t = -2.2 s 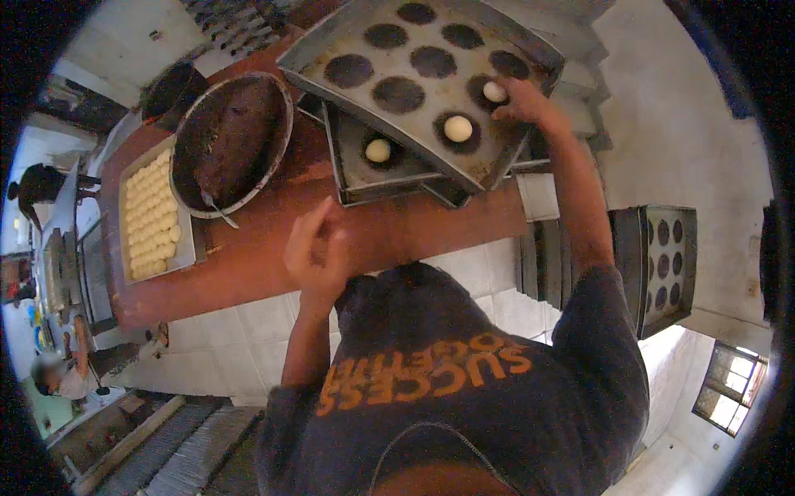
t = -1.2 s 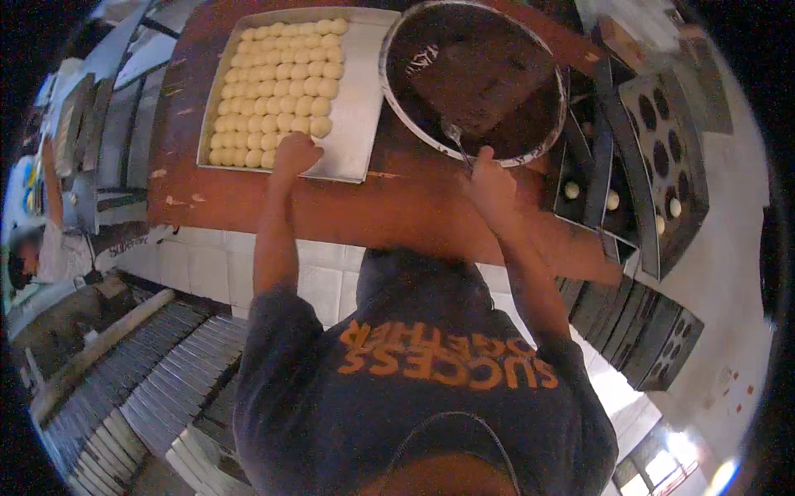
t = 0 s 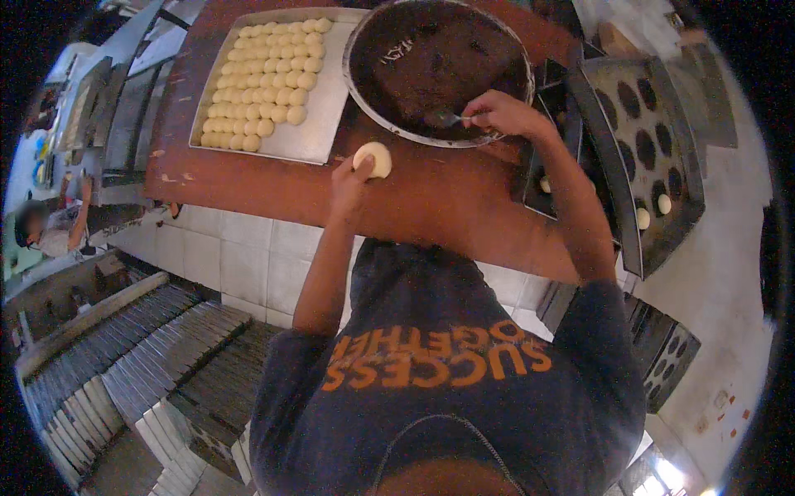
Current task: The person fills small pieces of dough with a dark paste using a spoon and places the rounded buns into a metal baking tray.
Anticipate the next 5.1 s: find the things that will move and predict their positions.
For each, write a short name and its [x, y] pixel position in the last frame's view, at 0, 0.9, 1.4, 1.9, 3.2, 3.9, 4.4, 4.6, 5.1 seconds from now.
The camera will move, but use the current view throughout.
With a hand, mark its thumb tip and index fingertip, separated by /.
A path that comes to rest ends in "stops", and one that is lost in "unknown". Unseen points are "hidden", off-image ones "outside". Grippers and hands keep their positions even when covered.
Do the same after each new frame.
metal spoon: [457, 119] [427, 124] stops
pale dough ball: [373, 160] [380, 134] [420, 129] [510, 182] [465, 178] [470, 197] [555, 240] [595, 259] [644, 302]
left hand: [372, 158]/[374, 156] [334, 112]/[362, 112] [379, 117]/[413, 111] [537, 202]/[534, 185] [484, 201]/[484, 179] [485, 214]/[492, 208] [569, 259]/[574, 255] [614, 289]/[614, 270] [659, 324]/[670, 331]
right hand: [475, 122]/[469, 122] [385, 122]/[382, 116] [414, 135]/[417, 115] [532, 215]/[545, 198] [486, 211]/[492, 203] [489, 236]/[499, 228] [583, 284]/[596, 284] [617, 305]/[629, 303] [671, 324]/[671, 314]

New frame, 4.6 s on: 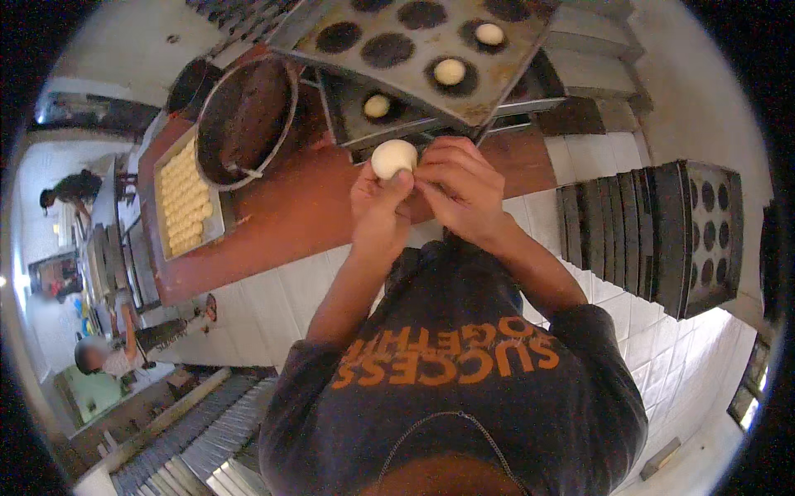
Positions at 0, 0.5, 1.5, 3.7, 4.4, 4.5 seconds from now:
metal spoon: [245, 171] [245, 171] [245, 171] hidden [221, 172] [221, 175]
pale dough ball: [394, 160] [541, 150] [503, 8] stops
pale dough ball: hidden hidden hidden [270, 232] [221, 174] [208, 175]
left hand: [405, 172]/[398, 152] [518, 154]/[540, 146] [384, 188]/[369, 169] [268, 233]/[271, 229] [210, 178]/[220, 168] [197, 184]/[203, 175]
right hand: [420, 186]/[423, 169] [571, 139]/[550, 126] outside [297, 114]/[299, 112] [232, 180]/[221, 173] [232, 182]/[221, 176]

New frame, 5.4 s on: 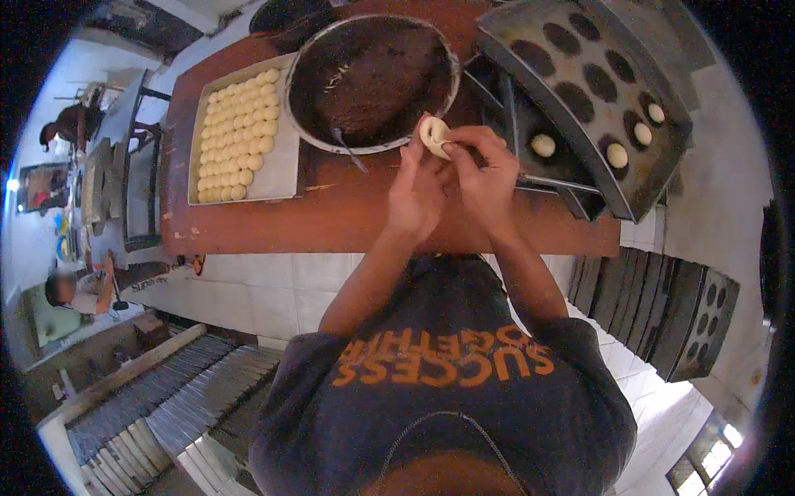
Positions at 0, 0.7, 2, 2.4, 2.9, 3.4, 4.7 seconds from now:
pale dough ball: [435, 136] [486, 158] [415, 174] [455, 190] [554, 227] [601, 223] [630, 238]
left hand: [397, 145]/[438, 125] [507, 164]/[496, 145] [414, 178]/[420, 161] [469, 199]/[468, 175] [581, 233]/[570, 210] [621, 242]/[617, 218] [638, 255]/[653, 255]
right hand: [444, 156]/[448, 129] [515, 184]/[529, 174] [419, 197]/[418, 185] [474, 213]/[478, 197] [586, 246]/[596, 236] [624, 251]/[634, 244] [659, 240]/[642, 228]

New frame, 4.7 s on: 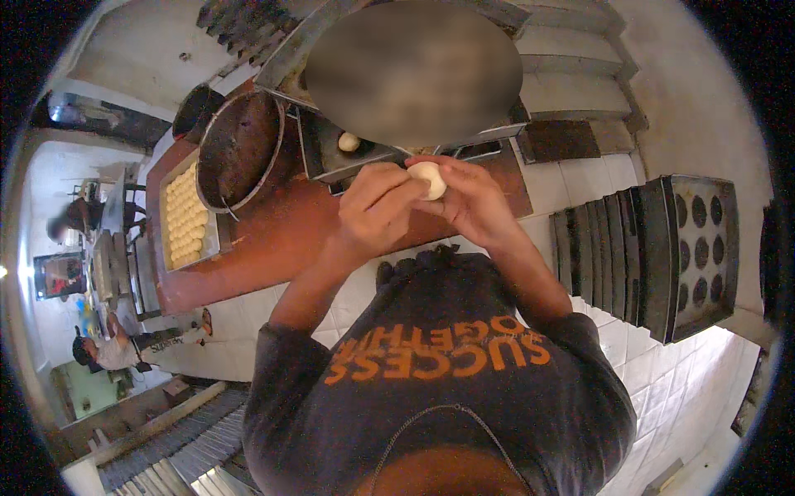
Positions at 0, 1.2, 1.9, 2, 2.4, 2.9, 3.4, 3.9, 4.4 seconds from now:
metal spoon: [229, 208] [229, 208] [229, 208] [229, 208] [230, 203] [269, 158] [254, 177] [241, 195] [229, 197]
pale dough ball: [426, 181] [356, 83] [340, 84] stops
pale dough ball: hidden hidden hidden [206, 247] [205, 259] [262, 256] [272, 263] [240, 247] [242, 244]
left hand: [416, 196]/[420, 184] [277, 266]/[268, 260] [208, 243]/[201, 240] [205, 246]/[200, 246] [189, 261]/[194, 254] [260, 262]/[259, 258] [264, 262]/[270, 264] [230, 248]/[233, 242] [230, 245]/[235, 239]
right hand: [449, 162]/[415, 163] [370, 72]/[359, 69] [248, 209]/[251, 202] [245, 221]/[249, 214] [242, 213]/[244, 204] [277, 152]/[284, 146] [285, 152]/[290, 150] [253, 191]/[257, 188] [290, 146]/[293, 142]

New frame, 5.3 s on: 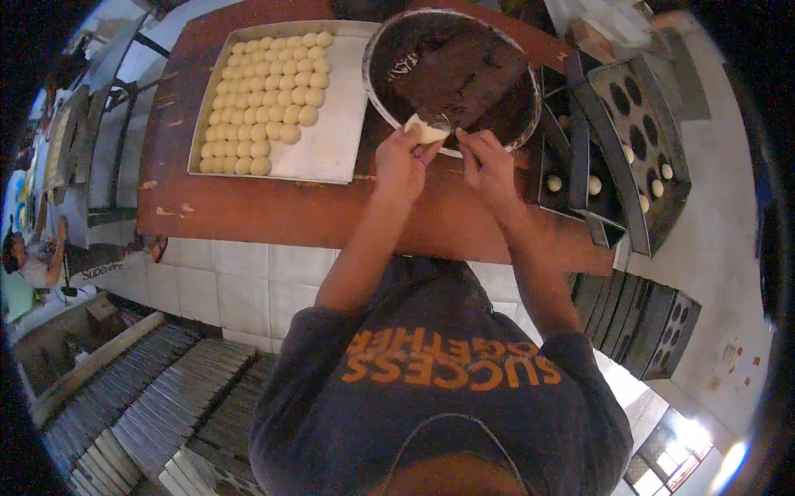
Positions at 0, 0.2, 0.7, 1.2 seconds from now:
metal spoon: [450, 126] [431, 140] hidden hidden
pale dough ball: [426, 129] [368, 113] [410, 151] [489, 164]
left hand: [416, 126]/[423, 122] [347, 118]/[355, 111] [384, 147]/[397, 141] [472, 159]/[479, 140]
right hand: [466, 150]/[459, 133] [446, 152]/[438, 135] [428, 142]/[422, 136] [497, 171]/[499, 149]

